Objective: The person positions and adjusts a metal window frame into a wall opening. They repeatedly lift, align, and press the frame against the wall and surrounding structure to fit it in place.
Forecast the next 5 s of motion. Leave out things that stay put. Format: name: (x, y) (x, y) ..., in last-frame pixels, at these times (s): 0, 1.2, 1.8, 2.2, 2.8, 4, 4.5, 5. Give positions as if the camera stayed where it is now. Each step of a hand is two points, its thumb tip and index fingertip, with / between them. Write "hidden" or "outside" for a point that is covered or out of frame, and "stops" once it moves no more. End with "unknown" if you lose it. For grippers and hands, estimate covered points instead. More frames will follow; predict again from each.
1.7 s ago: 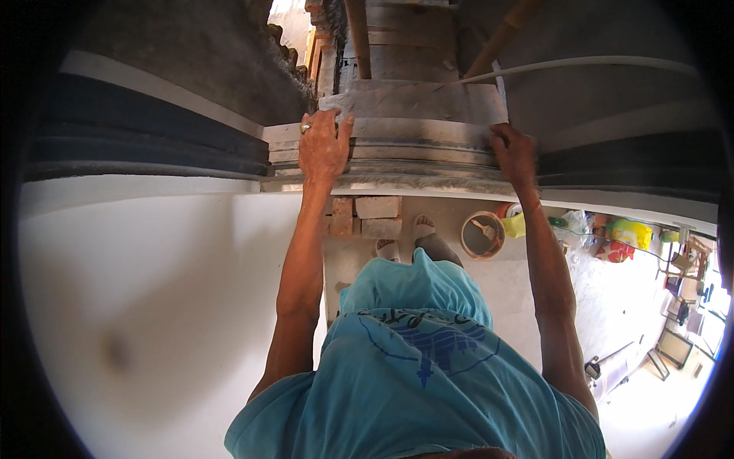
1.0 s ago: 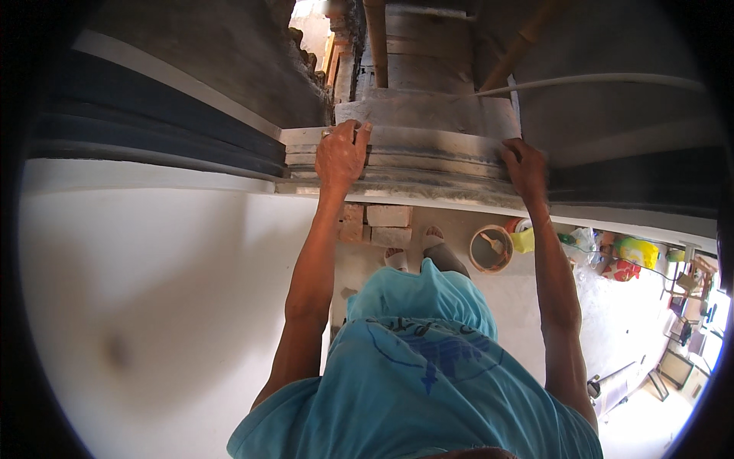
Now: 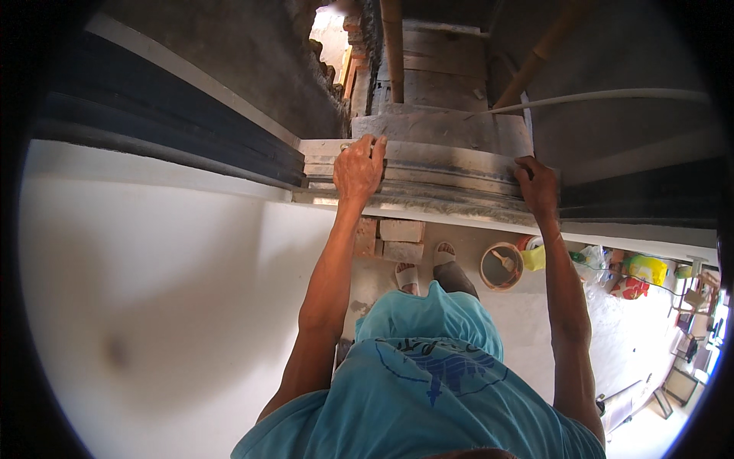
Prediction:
left hand: (383, 139)/(373, 149) (386, 138)/(373, 149) (386, 137)/(374, 149) (386, 137)/(374, 149) (387, 135)/(374, 147) (389, 134)/(380, 143) (391, 134)/(381, 141) (393, 131)/(386, 138)

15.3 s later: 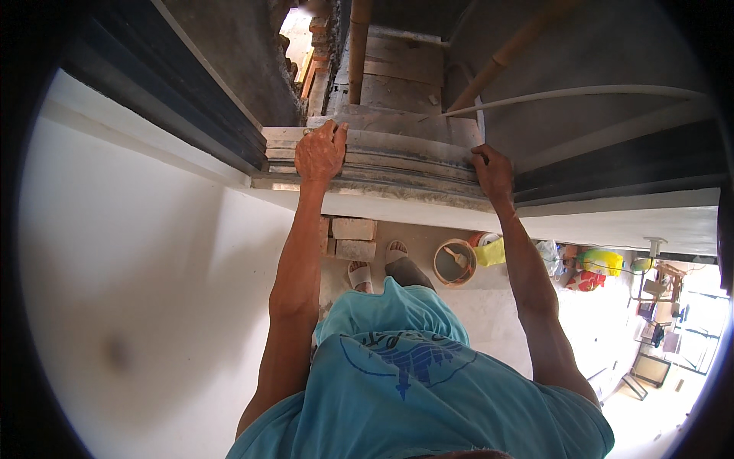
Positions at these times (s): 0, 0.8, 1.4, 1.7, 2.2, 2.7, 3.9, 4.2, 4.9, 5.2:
left hand: (344, 126)/(332, 136) (343, 127)/(332, 135) (342, 128)/(330, 136) (340, 127)/(329, 135) (339, 130)/(329, 137) (338, 129)/(329, 137) (330, 138)/(326, 141) (325, 141)/(323, 145) (317, 148)/(316, 153) (317, 148)/(316, 153)
right hand: (475, 157)/(475, 149) (475, 158)/(475, 151) (473, 157)/(474, 151) (471, 158)/(473, 152) (471, 160)/(473, 156) (470, 161)/(472, 155) (468, 171)/(468, 159) (465, 176)/(464, 164) stops

